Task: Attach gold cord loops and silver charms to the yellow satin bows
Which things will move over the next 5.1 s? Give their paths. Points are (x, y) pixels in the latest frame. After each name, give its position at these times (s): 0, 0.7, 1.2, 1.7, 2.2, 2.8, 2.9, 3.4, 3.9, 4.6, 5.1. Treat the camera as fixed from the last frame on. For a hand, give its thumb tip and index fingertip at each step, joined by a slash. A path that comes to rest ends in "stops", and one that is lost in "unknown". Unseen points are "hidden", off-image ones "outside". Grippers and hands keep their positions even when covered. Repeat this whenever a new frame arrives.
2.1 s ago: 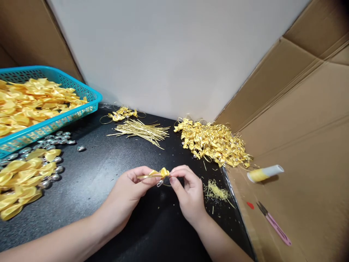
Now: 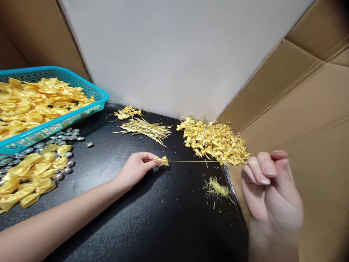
yellow satin bow with gold loop and silver charm: (163, 162) (164, 164) (164, 166) (166, 165) (172, 174) stops
needle with yellow thread: (207, 162) (224, 160) (223, 159) (209, 174) (172, 187) (172, 190) (172, 191) stops
left hand: (165, 161)/(160, 166) (164, 163)/(161, 168) (163, 166)/(159, 170) (165, 165)/(161, 167) (172, 176)/(169, 177) (170, 177)/(168, 179) (170, 175)/(168, 178) (169, 178)/(168, 179) (167, 179)/(167, 179) (170, 178)/(168, 180) (171, 177)/(167, 182)
right hand: (282, 159)/(279, 157) (322, 150)/(327, 154) (323, 152)/(323, 151) (267, 171)/(274, 164) (171, 181)/(170, 184) (176, 182)/(173, 186) (175, 183)/(173, 187) (175, 184)/(173, 188) (174, 185)/(173, 190) (175, 183)/(175, 189) (174, 183)/(174, 187)

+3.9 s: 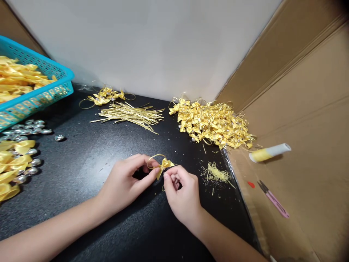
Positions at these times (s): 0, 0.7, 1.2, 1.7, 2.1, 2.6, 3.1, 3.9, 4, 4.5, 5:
left hand: (158, 171)/(157, 170) (160, 170)/(159, 172) (161, 169)/(158, 174) (158, 164)/(155, 166) (158, 163)/(154, 166) (159, 164)/(154, 168) (158, 164)/(154, 167) (156, 165)/(155, 167) (155, 167)/(154, 169) (158, 168)/(157, 171) (160, 163)/(156, 172)

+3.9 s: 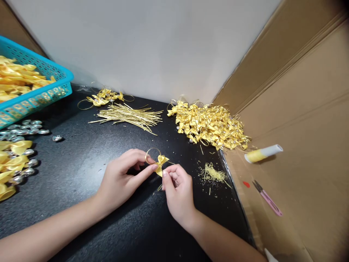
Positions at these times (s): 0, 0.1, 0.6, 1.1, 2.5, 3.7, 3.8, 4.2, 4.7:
yellow satin bow with gold loop and silver charm: (160, 164) (160, 164) (162, 165) (160, 166) (162, 166) (158, 173) (157, 173) (159, 172) (162, 171)
needle with yellow thread: (160, 185) (161, 185) (161, 185) (161, 185) (160, 187) (171, 162) stops
left hand: (155, 165)/(154, 167) (154, 167)/(153, 169) (157, 169)/(156, 171) (159, 163)/(155, 172) (157, 168)/(155, 170) (156, 168)/(151, 176) (155, 168)/(150, 176) (158, 167)/(152, 175) (160, 168)/(155, 172)
right hand: (163, 172)/(163, 178) (163, 172)/(163, 178) (163, 172)/(164, 178) (162, 175)/(163, 178) (163, 172)/(163, 178) (160, 178)/(160, 183) stops

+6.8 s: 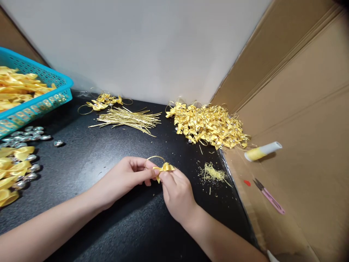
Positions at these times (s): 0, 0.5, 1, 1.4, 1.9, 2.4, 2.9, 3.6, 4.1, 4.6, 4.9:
needle with yellow thread: (173, 175) (171, 181) (169, 179) (167, 177) (166, 174) (166, 170) (165, 170) (166, 178) (167, 175) (167, 178) (179, 172)
left hand: (160, 172)/(159, 179) (159, 168)/(156, 176) (161, 169)/(157, 176) (161, 172)/(158, 178) (159, 176)/(157, 178) (160, 174)/(158, 180) (158, 174)/(158, 177) (159, 170)/(155, 176) (159, 169)/(156, 175) (161, 169)/(156, 176) (159, 167)/(155, 173)
right hand: (163, 177)/(156, 183) (164, 175)/(160, 176) (166, 173)/(160, 178) (166, 172)/(161, 178) (165, 171)/(159, 169) (166, 170)/(161, 174) (164, 170)/(162, 174) (172, 170)/(167, 174) (164, 178)/(173, 160) (172, 171)/(175, 169) (210, 166)/(216, 142)

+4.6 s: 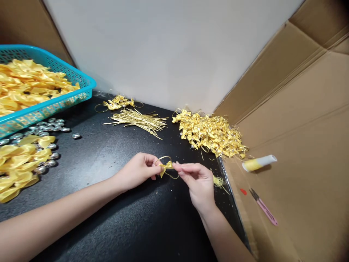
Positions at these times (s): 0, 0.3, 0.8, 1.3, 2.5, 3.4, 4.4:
yellow satin bow with gold loop and silver charm: (165, 167) (165, 165) (165, 166) (164, 166) (159, 157) (158, 167) (157, 145)
needle with yellow thread: (174, 176) (186, 171) (176, 172) (169, 179) (209, 163) (198, 155) (171, 122)
left hand: (166, 169)/(161, 175) (165, 167)/(159, 172) (165, 169)/(159, 174) (162, 168)/(159, 172) (157, 161)/(153, 166) (155, 167)/(151, 173) (150, 105)/(150, 112)
right hand: (178, 170)/(182, 169) (214, 167)/(219, 148) (190, 159)/(188, 160) (176, 178)/(175, 178) (304, 164)/(311, 161) (263, 96)/(264, 104) (185, 116)/(189, 116)

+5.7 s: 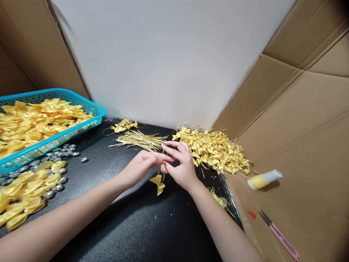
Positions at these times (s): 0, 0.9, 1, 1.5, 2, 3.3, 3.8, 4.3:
yellow satin bow with gold loop and silver charm: (158, 183) (157, 179) (161, 181) (166, 167) (158, 178) (155, 179) stops
needle with yellow thread: (163, 154) (164, 157) (164, 158) (173, 158) (171, 164) (170, 166) (167, 160) (167, 160)
left hand: (163, 161)/(166, 175) (166, 162)/(166, 171) (167, 163)/(168, 169) (166, 167)/(175, 149) (163, 157)/(163, 157) (159, 172)/(161, 171) (161, 170)/(160, 173) (156, 173)/(157, 175)
right hand: (164, 159)/(159, 146) (165, 161)/(161, 164) (166, 162)/(162, 164) (180, 159)/(180, 162) (181, 163)/(181, 168) (180, 161)/(179, 164) (173, 156)/(172, 160) (176, 154)/(176, 157)

